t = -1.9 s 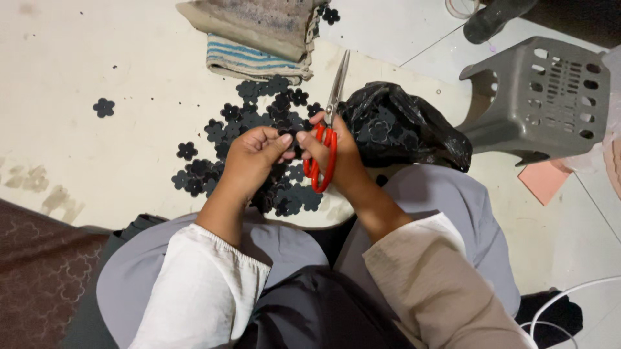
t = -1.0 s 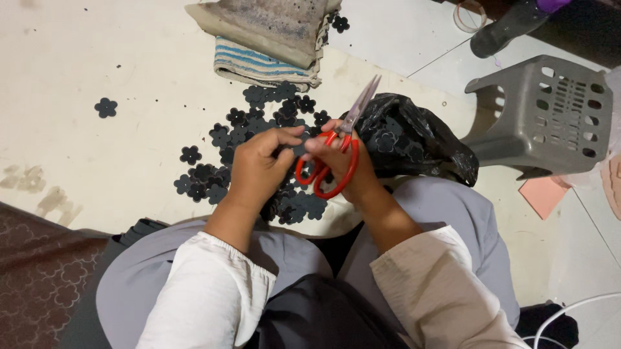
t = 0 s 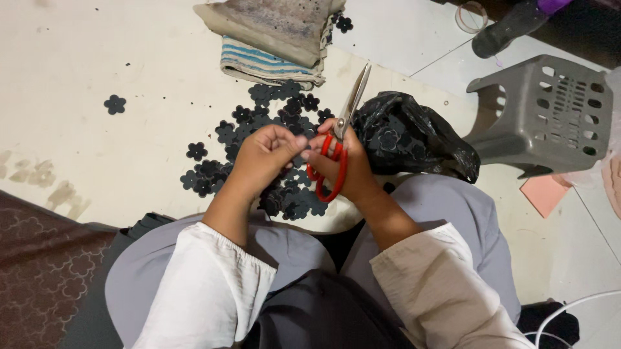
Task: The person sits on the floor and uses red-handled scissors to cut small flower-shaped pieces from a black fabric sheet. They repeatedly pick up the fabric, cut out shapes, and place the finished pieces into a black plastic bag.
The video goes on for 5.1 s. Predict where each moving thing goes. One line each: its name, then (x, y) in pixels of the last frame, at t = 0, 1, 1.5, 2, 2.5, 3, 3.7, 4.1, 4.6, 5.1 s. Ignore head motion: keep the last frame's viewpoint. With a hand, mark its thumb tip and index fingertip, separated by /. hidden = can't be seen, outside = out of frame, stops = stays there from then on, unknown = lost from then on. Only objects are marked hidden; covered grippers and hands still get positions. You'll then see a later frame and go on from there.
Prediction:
red-handled scissors: (339, 135) (414, 119) (388, 126) (352, 137) (364, 144) (349, 140) (338, 139) (333, 142) (347, 136) (340, 139)
black flower cutout: hidden hidden hidden (297, 151) (311, 157) (304, 154) (299, 150) (302, 148) (307, 153) (302, 148)
left hand: (301, 138)/(297, 144) (284, 152)/(286, 146) (279, 153)/(275, 143) (292, 143)/(288, 143) (302, 158)/(293, 144) (309, 159)/(309, 156) (290, 141)/(300, 145) (293, 144)/(298, 144) (303, 156)/(303, 153) (291, 144)/(297, 145)
right hand: (307, 158)/(320, 132) (381, 124)/(403, 112) (360, 136)/(377, 117) (327, 151)/(336, 131) (331, 155)/(346, 134) (320, 154)/(332, 135) (310, 156)/(323, 135) (306, 158)/(318, 143) (316, 150)/(330, 129) (306, 156)/(322, 134)

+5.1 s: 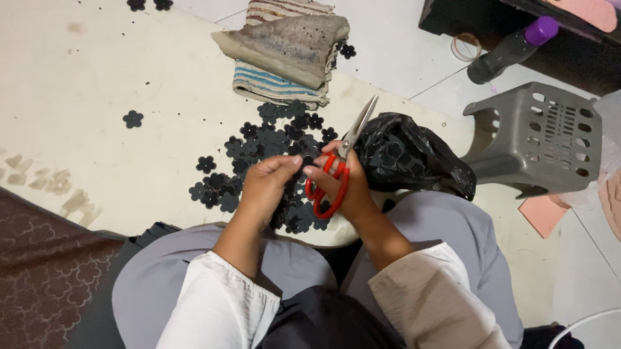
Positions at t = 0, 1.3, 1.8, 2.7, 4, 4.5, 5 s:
red-handled scissors: (342, 156) (341, 154) (338, 155) (344, 153) (397, 144) (411, 135) (375, 147)
black flower cutout: (306, 164) (304, 170) (303, 167) (302, 170) (357, 153) hidden hidden
left hand: (295, 161)/(301, 161) (299, 160)/(302, 164) (295, 160)/(299, 163) (297, 161)/(297, 164) (281, 158)/(284, 153) (280, 199)/(270, 178) (277, 200)/(264, 177)
right hand: (310, 172)/(325, 151) (312, 171)/(325, 153) (314, 172)/(324, 153) (320, 166)/(325, 153) (373, 148)/(385, 132) (386, 141)/(402, 130) (351, 154)/(364, 137)

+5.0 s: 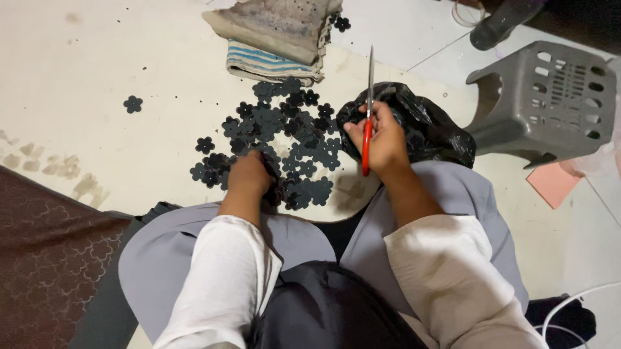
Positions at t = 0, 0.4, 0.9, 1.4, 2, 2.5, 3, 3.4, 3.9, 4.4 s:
red-handled scissors: (369, 116) (337, 132) (333, 124) (321, 130) (330, 121) (334, 121) (335, 120) (332, 123) (400, 115) (399, 110)
black flower cutout: hidden (277, 155) (299, 142) (286, 136) (293, 142) (297, 129) (297, 135) (295, 137) (361, 126) hidden
left hand: (275, 176)/(261, 154) (275, 153)/(272, 147) (293, 163)/(286, 142) (278, 133)/(278, 133) (269, 126)/(285, 140) (297, 147)/(299, 137) (301, 151)/(291, 131) (293, 140)/(295, 146) (251, 120)/(254, 108) (272, 165)/(256, 144)
right hand: (344, 126)/(358, 107) (317, 147)/(324, 128) (310, 139)/(318, 123) (295, 151)/(309, 127) (302, 141)/(314, 123) (308, 133)/(314, 121) (309, 141)/(317, 121) (305, 142)/(317, 124) (404, 109)/(391, 112) (372, 122)/(388, 107)

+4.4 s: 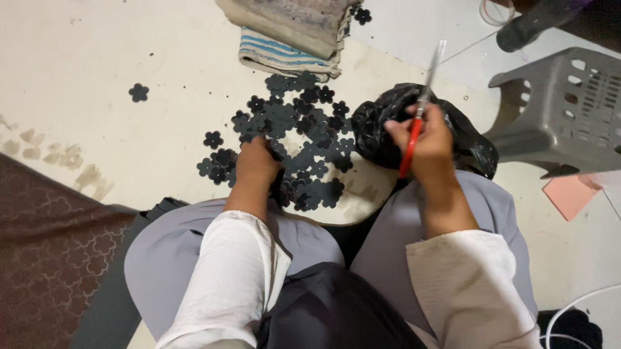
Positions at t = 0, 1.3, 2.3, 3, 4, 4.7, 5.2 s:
red-handled scissors: (419, 114) (343, 132) (352, 127) (352, 130) (344, 128) (447, 109) (415, 106)
black flower cutout: hidden (307, 156) (306, 146) (319, 143) (309, 144) hidden hidden
left hand: (282, 163)/(265, 140) (304, 149)/(304, 153) (302, 155)/(305, 140) (309, 152)/(309, 144) (305, 147)/(306, 143) (325, 250)/(325, 240) (355, 248)/(359, 249)
right hand: (390, 124)/(408, 110) (320, 156)/(329, 134) (323, 148)/(334, 129) (328, 132)/(333, 135) (320, 149)/(330, 128) (412, 109)/(435, 102) (380, 109)/(400, 99)

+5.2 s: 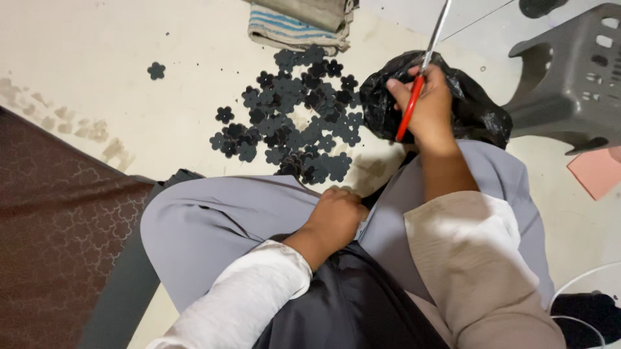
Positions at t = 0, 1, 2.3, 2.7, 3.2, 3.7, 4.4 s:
red-handled scissors: (422, 73) (389, 89) (392, 84) (371, 96) (352, 105) (357, 103) (360, 105)
black flower cutout: hidden hidden hidden (312, 109) (314, 122) (317, 125) (320, 129)
left hand: (360, 219)/(363, 221) (327, 266)/(332, 260) (270, 120)/(268, 111) (299, 107)/(302, 109) (306, 111)/(313, 118) (310, 114)/(314, 125) (315, 124)/(320, 122)
right hand: (386, 77)/(408, 67) (355, 96)/(380, 78) (365, 98)/(380, 80) (345, 110)/(354, 94) (326, 126)/(335, 103) (329, 125)/(337, 103) (330, 127)/(341, 103)

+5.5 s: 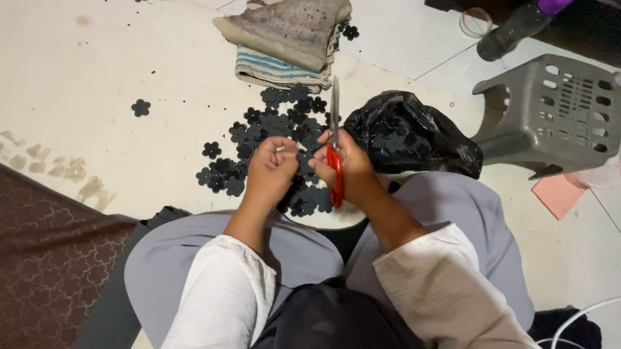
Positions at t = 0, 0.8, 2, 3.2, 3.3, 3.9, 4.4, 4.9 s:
red-handled scissors: (334, 145) (350, 142) (338, 142) (343, 139) (341, 140) (321, 156) (314, 161) (309, 167)
black flower cutout: (305, 161) (307, 160) (304, 151) (306, 159) (303, 157) (281, 144) (287, 148) (286, 153)
left hand: (298, 158)/(295, 142) (304, 163)/(296, 142) (297, 149)/(299, 149) (298, 156)/(295, 146) (292, 151)/(286, 139) (279, 145)/(283, 141) (278, 140)/(281, 144) (279, 142)/(281, 147)
right hand: (313, 166)/(321, 143) (318, 157)/(331, 140) (314, 154)/(324, 142) (315, 158)/(326, 138) (316, 161)/(326, 144) (306, 175)/(315, 142) (308, 175)/(299, 165) (304, 180)/(296, 174)

